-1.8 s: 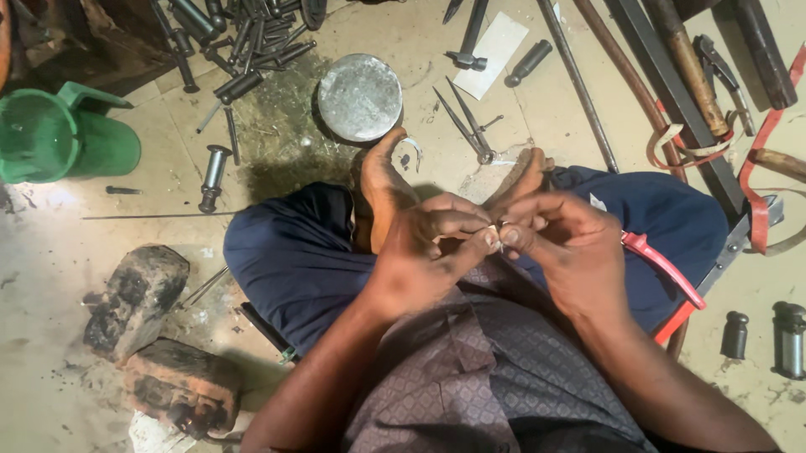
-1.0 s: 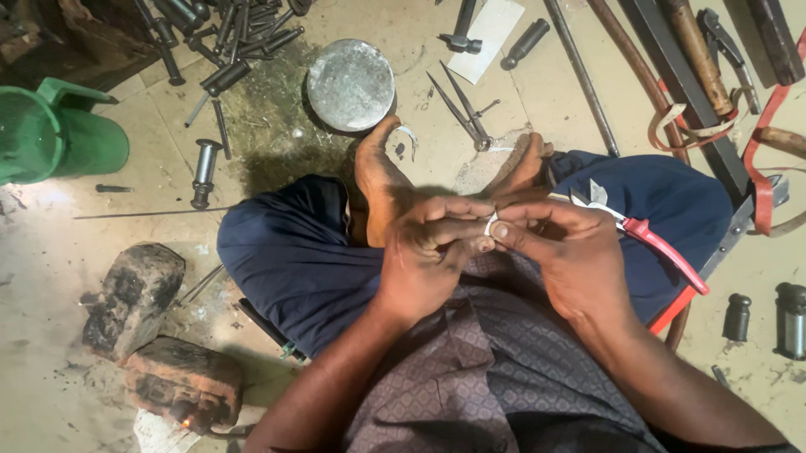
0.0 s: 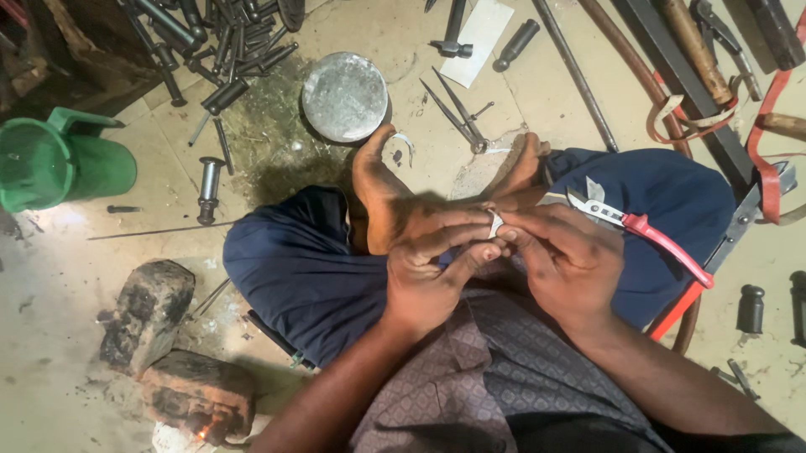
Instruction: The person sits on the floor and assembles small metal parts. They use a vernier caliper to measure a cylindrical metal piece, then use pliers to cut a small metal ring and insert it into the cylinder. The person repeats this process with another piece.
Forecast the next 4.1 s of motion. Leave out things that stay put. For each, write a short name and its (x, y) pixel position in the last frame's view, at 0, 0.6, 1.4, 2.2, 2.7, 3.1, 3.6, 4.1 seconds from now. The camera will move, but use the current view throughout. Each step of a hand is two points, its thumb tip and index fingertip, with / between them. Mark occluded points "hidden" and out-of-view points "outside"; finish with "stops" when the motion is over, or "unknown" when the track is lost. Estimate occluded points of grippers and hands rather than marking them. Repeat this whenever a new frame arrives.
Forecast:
small silver sheet piece: (495, 224) (489, 236) (483, 237) (472, 239) (481, 237) (477, 230) (491, 234) (498, 233)
left hand: (493, 247)/(492, 231) (487, 251)/(488, 248) (488, 253)/(484, 242) (473, 256)/(465, 245) (474, 254)/(477, 243) (475, 247)/(474, 238) (500, 279)/(490, 243) (503, 270)/(480, 211)
right hand: (508, 227)/(507, 210) (502, 239)/(501, 220) (502, 236)/(499, 224) (528, 225)/(522, 219) (494, 241)/(492, 223) (493, 236)/(491, 221) (505, 237)/(501, 227) (518, 236)/(513, 224)

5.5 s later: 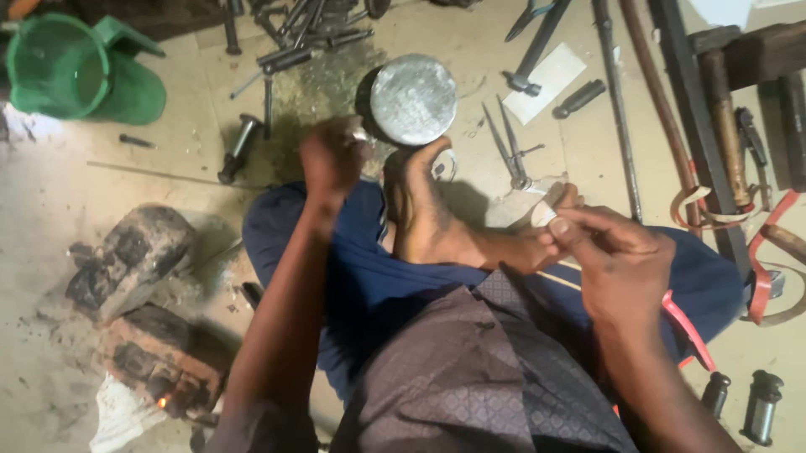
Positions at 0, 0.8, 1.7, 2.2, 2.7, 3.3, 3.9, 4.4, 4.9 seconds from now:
small silver sheet piece: (543, 215) (514, 257) (513, 268) (510, 263) (504, 257) (505, 259) (507, 258) (503, 255) (497, 264)
small silver ring: hidden (509, 256) (508, 265) (502, 264) (498, 260) (500, 257) (500, 258) (498, 255) (492, 263)
left hand: (364, 142)/(362, 120) (500, 274)/(513, 240) (499, 277)/(512, 243) (492, 271)/(509, 244) (482, 253)/(503, 236) (488, 261)/(506, 235) (495, 268)/(504, 237) (496, 272)/(504, 236) (483, 281)/(498, 244)
right hand: (559, 223)/(560, 210) (532, 268)/(535, 247) (536, 280)/(533, 257) (543, 274)/(539, 235) (539, 272)/(536, 249) (534, 269)/(522, 254) (525, 267)/(520, 247) (519, 263)/(520, 245) (549, 274)/(564, 231)

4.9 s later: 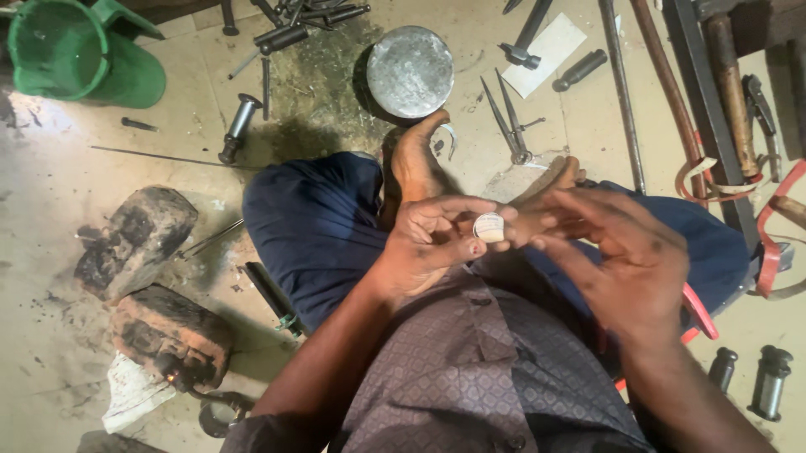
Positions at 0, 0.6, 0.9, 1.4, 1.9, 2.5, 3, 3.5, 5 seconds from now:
small silver sheet piece: (491, 228) (499, 232) (498, 236) (493, 239) (488, 229) (479, 232) (490, 225) (500, 236) (519, 226)
left hand: (478, 246)/(492, 208) (488, 251)/(495, 214) (489, 258)/(497, 218) (488, 255)/(494, 218) (483, 248)/(484, 208) (473, 250)/(481, 206) (484, 247)/(485, 207) (493, 257)/(493, 219) (503, 236)/(510, 213)
right hand: (544, 237)/(557, 190) (526, 247)/(527, 221) (520, 242)/(513, 220) (515, 237)/(507, 218) (563, 209)/(561, 184) (567, 229)/(575, 197) (512, 241)/(516, 206) (519, 247)/(521, 213) (524, 238)/(527, 216)

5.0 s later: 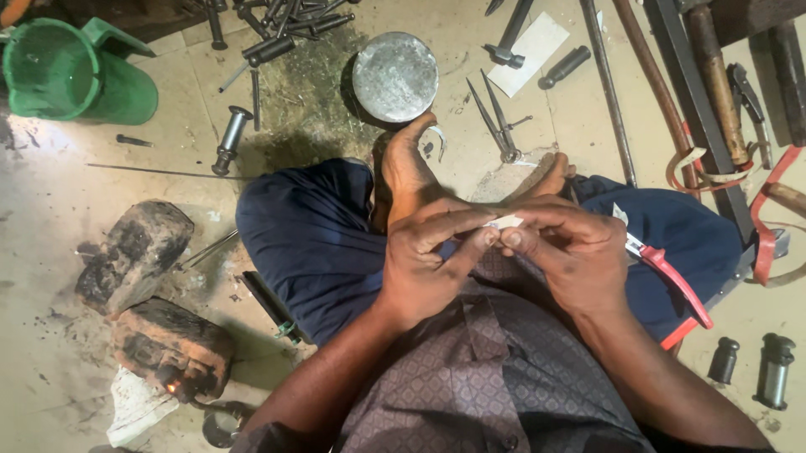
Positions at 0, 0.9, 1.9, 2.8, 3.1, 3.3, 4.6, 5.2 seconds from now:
red-handled metal snips: (650, 257) (622, 258) (560, 240) (538, 243) (546, 242) (579, 231) (685, 249) (685, 249)
small silver sheet piece: (504, 223) (447, 189) (481, 169) (505, 168) (509, 163) (506, 178) (521, 205) (508, 201)
left hand: (488, 234)/(493, 211) (444, 190)/(449, 183) (478, 197)/(477, 175) (496, 171)/(498, 162) (495, 177)/(498, 162) (493, 189)/(498, 161) (503, 221)/(507, 207) (495, 220)/(496, 206)
right hand: (511, 235)/(512, 213) (570, 272)/(620, 223) (543, 294)/(535, 264) (517, 286)/(516, 266) (525, 283)/(516, 250) (543, 269)/(529, 233) (536, 207)/(539, 186) (523, 216)/(523, 197)

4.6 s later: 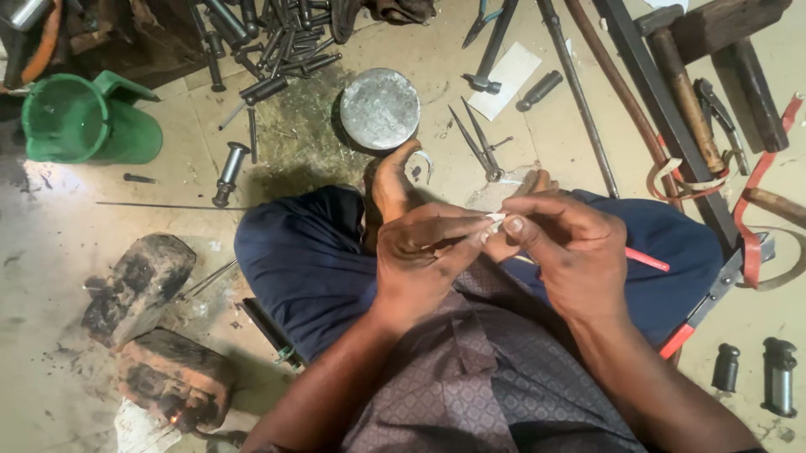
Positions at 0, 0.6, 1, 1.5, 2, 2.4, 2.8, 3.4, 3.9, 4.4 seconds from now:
red-handled metal snips: (635, 257) (635, 257) (635, 257) (635, 257) (635, 257) (635, 257) (635, 257) (635, 257) (570, 252) (543, 255)
small silver sheet piece: (495, 220) (482, 217) (475, 225) (487, 224) (483, 226) (490, 226) (487, 226) (479, 231) (472, 216) (471, 183)
left hand: (479, 236)/(481, 222) (472, 235)/(472, 222) (464, 227)/(470, 215) (465, 223)/(458, 213) (478, 236)/(475, 216) (487, 233)/(491, 221) (478, 240)/(482, 218) (468, 231)/(471, 213) (467, 223)/(464, 205) (463, 194)/(448, 160)
right hand: (509, 221)/(511, 202) (497, 230)/(495, 213) (495, 242)/(490, 232) (504, 235)/(505, 212) (506, 226)/(521, 216) (499, 235)/(506, 221) (497, 243)/(496, 225) (512, 245)/(513, 221) (562, 288)/(585, 238) (537, 306)/(527, 271)

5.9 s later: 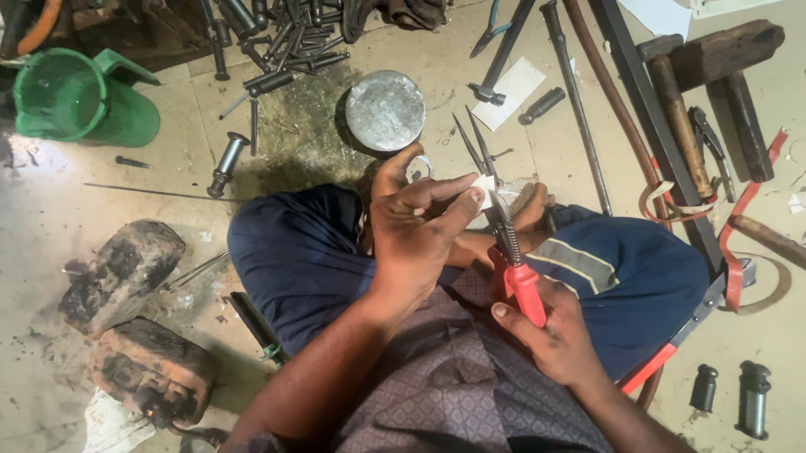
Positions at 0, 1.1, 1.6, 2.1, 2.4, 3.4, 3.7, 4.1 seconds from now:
red-handled metal snips: (515, 268) (521, 254) (522, 253) (554, 246) (545, 248) (522, 267) stops
small silver sheet piece: (484, 190) (482, 203) (484, 202) (476, 212) (470, 200) (494, 217) (492, 217) (486, 218)
left hand: (481, 197)/(472, 177) (478, 203)/(434, 145) (476, 205)/(453, 155) (472, 224)/(476, 196) (471, 210)/(466, 175) (487, 212)/(487, 203) (485, 212)/(487, 201) (480, 212)/(482, 199)
right hand: (501, 312)/(501, 283) (494, 302)/(497, 272) (495, 299)/(499, 276) (526, 292)/(512, 268) (518, 295)/(508, 273) (503, 316)/(495, 302) (503, 316)/(515, 316) (499, 313)/(501, 277)

